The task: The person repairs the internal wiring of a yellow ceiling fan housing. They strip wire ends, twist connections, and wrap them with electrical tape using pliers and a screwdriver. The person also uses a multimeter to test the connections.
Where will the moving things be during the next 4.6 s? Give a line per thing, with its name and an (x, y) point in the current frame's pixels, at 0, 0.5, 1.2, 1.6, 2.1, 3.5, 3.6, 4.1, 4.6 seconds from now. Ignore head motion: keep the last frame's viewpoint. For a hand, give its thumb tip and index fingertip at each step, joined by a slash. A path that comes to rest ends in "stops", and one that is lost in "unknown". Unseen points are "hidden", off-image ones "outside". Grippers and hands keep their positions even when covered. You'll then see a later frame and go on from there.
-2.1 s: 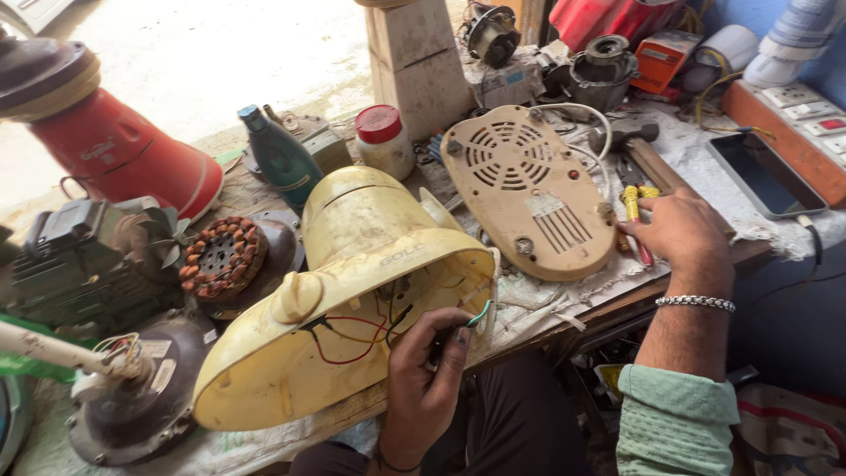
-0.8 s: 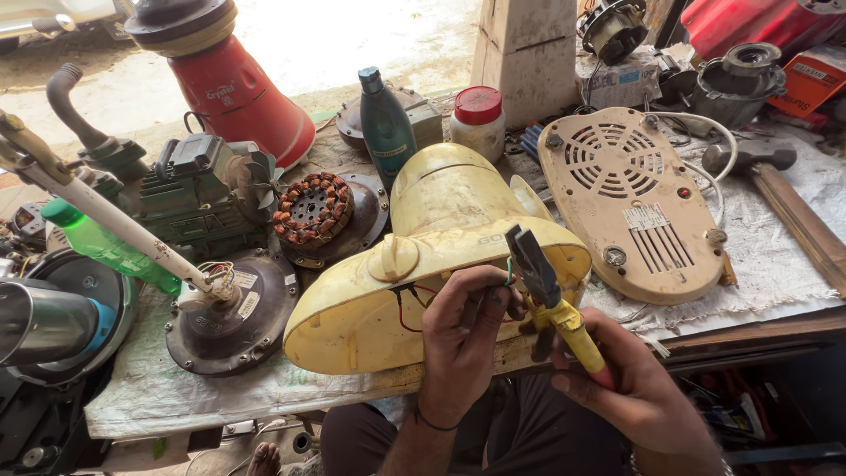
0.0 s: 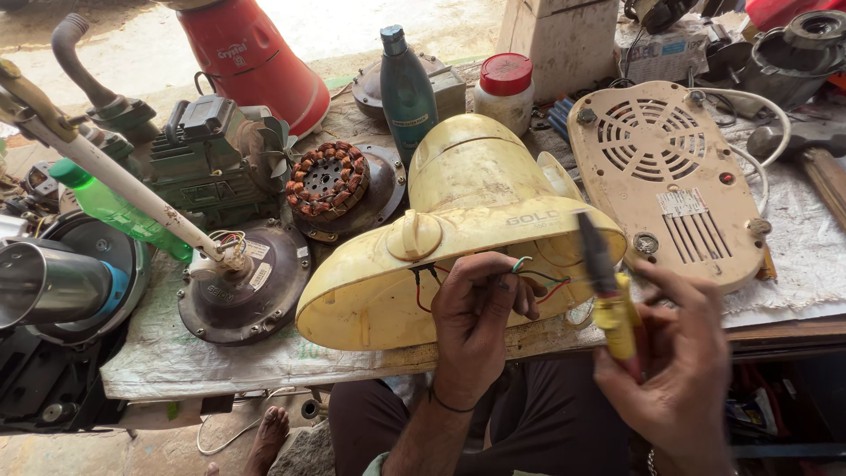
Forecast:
pliers with yellow and red handles: (611, 304) (567, 329) (581, 314) (567, 323) (577, 332) (626, 232) (619, 228) (634, 273) (634, 273)
beige vented base plate: (668, 185) (668, 185) (668, 185) (668, 185) (668, 185) (668, 185) (693, 170) stops
green wire: (521, 264) (528, 273) (538, 284) (545, 282) hidden (497, 305) (495, 309) (507, 320) (519, 331)
left hand: (511, 280)/(518, 268) (516, 290)/(519, 279) (517, 294)/(534, 284) (523, 291)/(541, 298) (545, 290)/(531, 319) (456, 295)/(483, 291) (450, 300)/(477, 297) (476, 325)/(509, 330) (460, 314)/(494, 306)
right hand: (606, 350)/(648, 284) (563, 377)/(579, 349) (592, 342)/(604, 322) (570, 376)/(574, 348) (599, 401)/(579, 341) (620, 269)/(634, 251) (622, 261)/(631, 239) (524, 337)/(516, 311) (541, 337)/(553, 319)

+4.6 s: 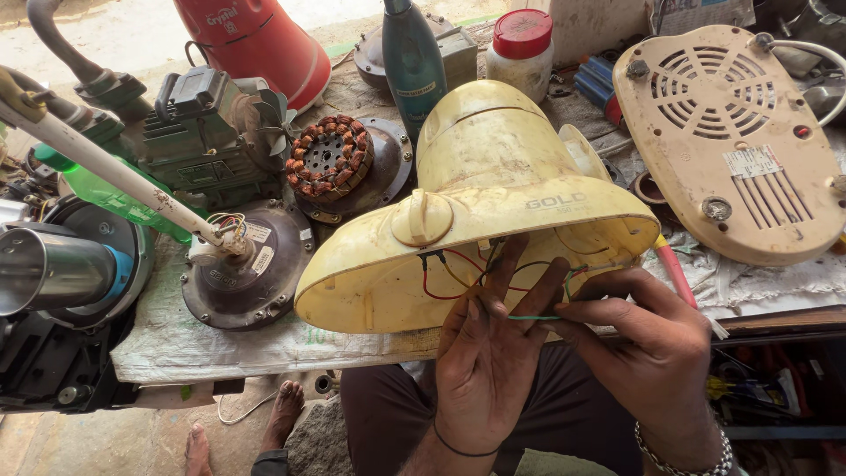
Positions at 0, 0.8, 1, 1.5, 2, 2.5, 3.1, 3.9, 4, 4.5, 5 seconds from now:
orange-handled screwdriver: (839, 243) (839, 243) (839, 243) (839, 243) (839, 243) (839, 243) (839, 243) (809, 246) (806, 246) (794, 247) (634, 327)
beige vented base plate: (731, 143) (731, 143) (731, 143) (731, 143) (731, 143) (731, 143) (729, 138) (782, 131) stops
green wire: (531, 317) (536, 315) (535, 315) (532, 320) (530, 311) (536, 311) (537, 285) (514, 270) (515, 260) stops
left hand: (469, 300)/(505, 292) (513, 330)/(503, 319) (510, 328)/(501, 320) (513, 332)/(500, 320) (502, 314)/(498, 309) (496, 308)/(507, 295) (534, 294)/(521, 288) (515, 263)/(527, 225) (517, 247)/(526, 215) (523, 236)/(522, 214) (520, 228)/(501, 218)
right hand: (555, 321)/(568, 303) (552, 315)/(559, 299) (550, 316)/(558, 300) (545, 321)/(548, 304) (561, 322)/(581, 304) (547, 332)/(560, 310) (669, 238)/(710, 205) (788, 244)/(814, 248) (791, 255)/(823, 249) (787, 263)/(819, 249) (589, 344)/(601, 326)

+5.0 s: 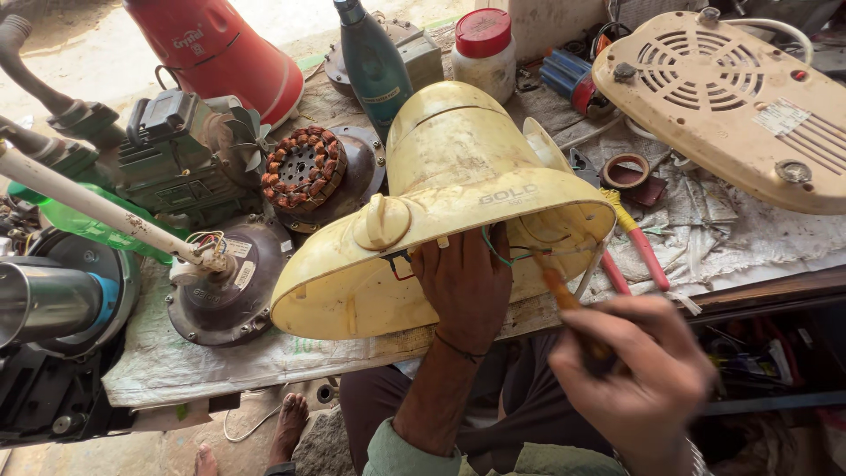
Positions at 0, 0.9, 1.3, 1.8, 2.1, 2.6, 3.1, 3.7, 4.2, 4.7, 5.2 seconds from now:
orange-handled screwdriver: (568, 307) (535, 273) (527, 260) (520, 262) (518, 262) (521, 264) (526, 269) (521, 260) (531, 266) (530, 275) (704, 225)
green wire: (494, 251) (498, 266) (503, 264) (509, 264) (510, 263) (511, 263) (511, 265) (511, 266) (510, 266) (509, 266) (504, 277)
left hand: (499, 222)/(479, 214) (495, 236)/(485, 214) (496, 233)/(494, 212) (501, 230)/(495, 207) (502, 229)/(498, 210) (504, 229)/(498, 207) (504, 229)/(499, 205) (504, 234)/(500, 206) (504, 233)/(498, 208) (500, 232)/(499, 209) (506, 241)/(492, 225)
right hand: (572, 330)/(581, 311) (535, 294)/(547, 268) (539, 289)/(534, 260) (533, 290)/(536, 255) (529, 294)/(528, 258) (533, 290)/(541, 260) (528, 291)/(535, 247) (530, 289)/(535, 251) (529, 290)/(543, 256) (536, 295)/(529, 259) (698, 233)/(702, 206)

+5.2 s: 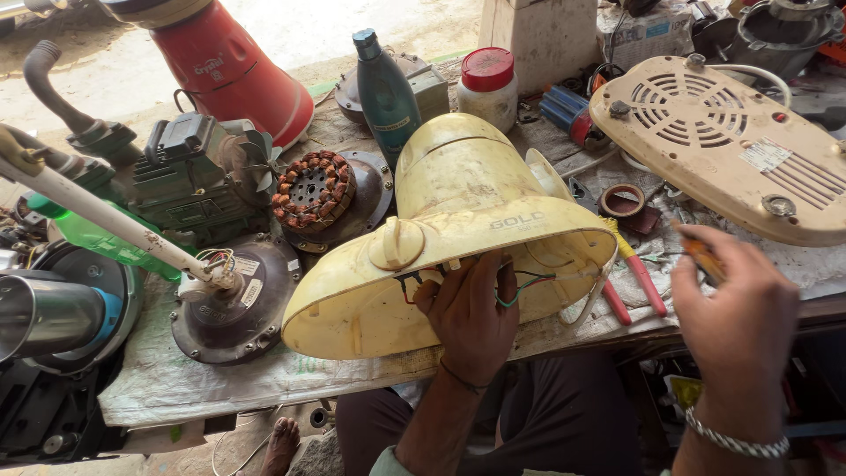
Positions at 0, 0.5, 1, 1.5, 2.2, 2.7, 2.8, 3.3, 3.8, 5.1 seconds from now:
orange-handled screwdriver: (699, 254) (681, 250) stops
green wire: (506, 300) (508, 304) (535, 308) (560, 318) (551, 310) (541, 299) (537, 295) (543, 288) (546, 288) (533, 321)
left hand: (508, 265)/(495, 248) (512, 297)/(485, 285) (524, 327)/(516, 304) (584, 380)/(586, 359) (569, 358)/(567, 336) (535, 334)/(546, 325) (519, 329)/(532, 318) (500, 323)/(512, 314) (508, 340)/(512, 324) (503, 339)/(505, 332)
right hand: (693, 261)/(696, 236) (558, 306)/(550, 266) (576, 360)/(549, 328) (626, 390)/(597, 357) (590, 355)/(580, 329) (560, 333)/(560, 317) (546, 330)/(551, 316) (510, 333)/(531, 316) (519, 339)/(531, 318) (530, 350)/(540, 328)

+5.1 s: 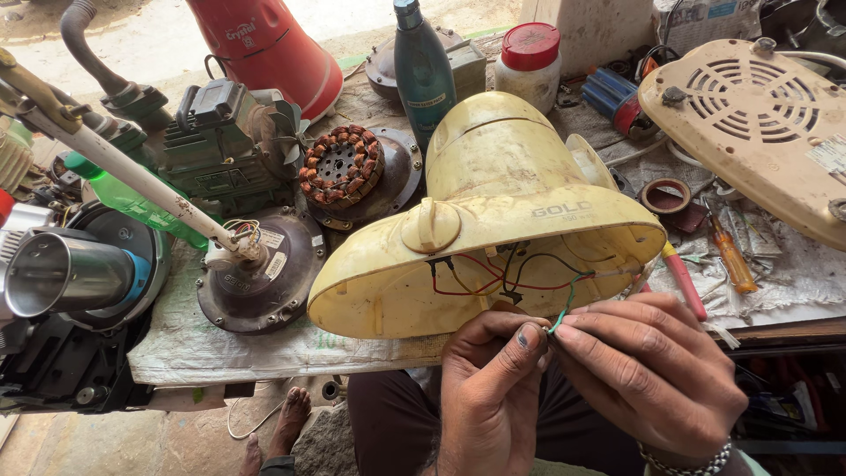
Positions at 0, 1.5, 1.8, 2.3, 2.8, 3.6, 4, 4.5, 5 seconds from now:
green wire: (560, 316) (550, 313) (544, 311) (548, 312) (556, 317) (560, 317) (552, 329) (576, 282) (578, 281)
left hand: (527, 331)/(530, 325) (522, 329)/(531, 322) (521, 333)/(525, 318) (521, 334)/(525, 318) (535, 338)/(536, 329) (528, 337)/(532, 322) (531, 337)/(539, 321) (541, 342)/(540, 325) (546, 331)/(535, 297)
right hand: (555, 345)/(569, 325) (540, 336)/(557, 320) (540, 331)/(556, 313) (542, 333)/(552, 309) (563, 348)/(551, 337) (551, 344)/(568, 321) (556, 361)/(558, 329) (557, 341)/(567, 317) (578, 333)/(571, 321)

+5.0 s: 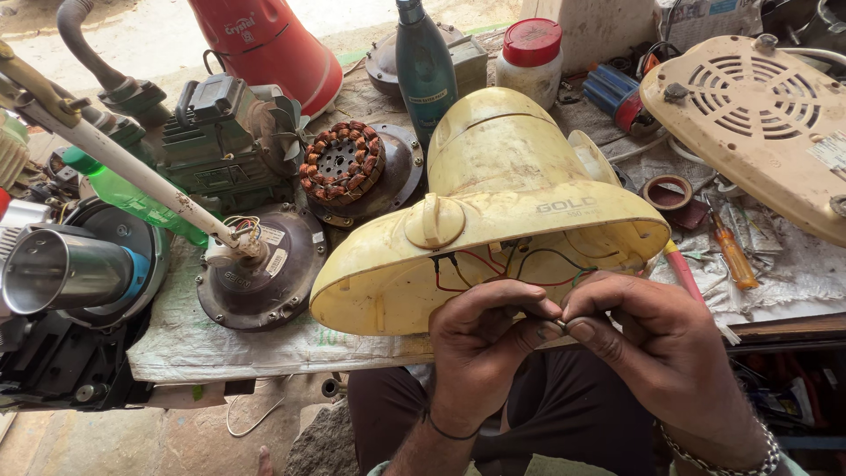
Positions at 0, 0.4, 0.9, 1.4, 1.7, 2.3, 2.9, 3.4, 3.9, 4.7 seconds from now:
green wire: (579, 278) (569, 335) (570, 306) (571, 280) (572, 280) (580, 286) (582, 288) (583, 284) (564, 288) (562, 288)
left hand: (547, 327)/(536, 293) (547, 331)/(544, 304) (550, 327)/(548, 312) (548, 335)/(549, 310) (536, 339)/(532, 319) (544, 341)/(548, 346) (556, 349)/(527, 326) (543, 344)/(521, 304) (519, 339)/(526, 323) (508, 342)/(521, 319)
right hand: (579, 330)/(572, 318) (573, 325)/(558, 322) (569, 312)/(557, 309) (571, 326)/(572, 309) (556, 335)/(560, 319) (578, 349)/(578, 333) (578, 339)/(584, 325) (559, 336)/(564, 313) (554, 341)/(547, 320) (542, 348)/(535, 327)

